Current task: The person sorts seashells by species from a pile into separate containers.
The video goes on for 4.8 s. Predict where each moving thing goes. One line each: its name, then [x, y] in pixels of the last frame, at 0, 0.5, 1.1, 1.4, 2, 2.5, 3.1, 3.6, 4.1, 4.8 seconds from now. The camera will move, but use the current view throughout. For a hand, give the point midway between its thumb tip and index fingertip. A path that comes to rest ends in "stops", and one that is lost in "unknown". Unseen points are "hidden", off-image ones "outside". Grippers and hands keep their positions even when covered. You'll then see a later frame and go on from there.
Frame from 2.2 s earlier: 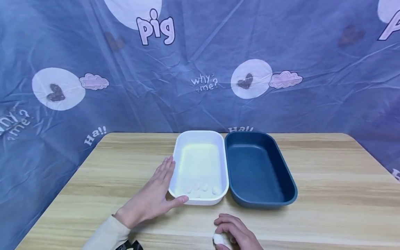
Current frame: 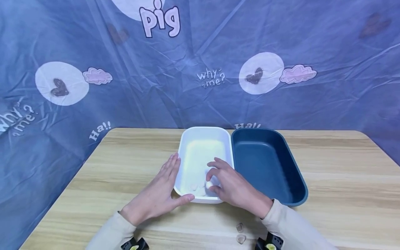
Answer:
white seashell: [209, 185] [211, 193] stops
right hand: [213, 189] [223, 180] [242, 224] [245, 242] [248, 246] [250, 244] [249, 244] [248, 246] [245, 248] [246, 249]

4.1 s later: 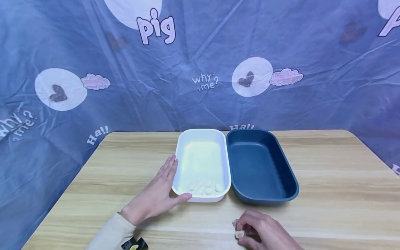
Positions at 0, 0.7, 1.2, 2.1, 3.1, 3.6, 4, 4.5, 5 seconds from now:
small tan seashell: [239, 235] [240, 237] [241, 237] [246, 215] [245, 186] stops
right hand: [241, 241] [242, 242] [242, 242] [248, 220] [251, 183] [248, 193] [241, 226] [239, 227] [237, 227]

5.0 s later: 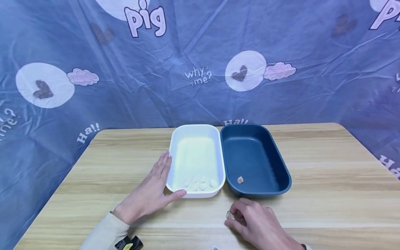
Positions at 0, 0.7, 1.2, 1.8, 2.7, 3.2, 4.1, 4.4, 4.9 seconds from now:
small brown seashell: [229, 215] [229, 214] [231, 215] [229, 217] [226, 223] [225, 225] stops
right hand: [233, 223] [234, 219] [236, 219] [233, 221] [230, 227] [229, 230] stops

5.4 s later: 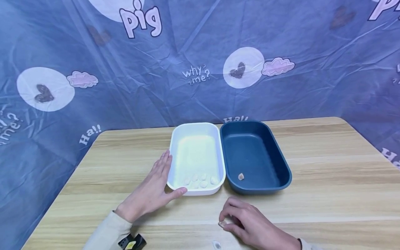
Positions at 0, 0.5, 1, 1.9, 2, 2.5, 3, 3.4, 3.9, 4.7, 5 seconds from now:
small brown seashell: [222, 224] [224, 227] [225, 224] [250, 175] [251, 171] [251, 172] [253, 167] stops
right hand: [225, 229] [227, 233] [228, 230] [253, 178] [256, 174] [256, 174] [265, 165] [260, 180] [228, 237] [218, 249] [219, 246]

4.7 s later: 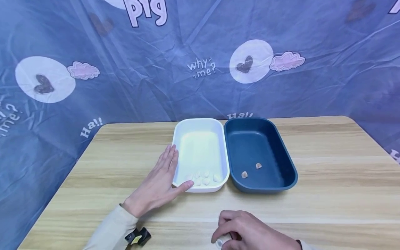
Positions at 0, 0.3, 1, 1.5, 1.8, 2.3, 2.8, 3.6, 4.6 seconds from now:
white seashell with grey center: [219, 243] [219, 242] [221, 243] [222, 240] [224, 229] [230, 217] [240, 193] [244, 163] [244, 169]
right hand: [219, 249] [220, 247] [223, 247] [224, 243] [226, 235] [234, 221] [244, 197] [250, 164] [250, 171]

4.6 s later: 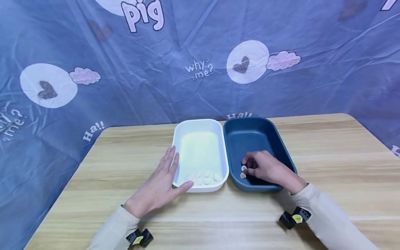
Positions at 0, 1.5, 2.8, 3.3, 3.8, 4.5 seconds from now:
right hand: [249, 170] outside outside outside outside [233, 234]

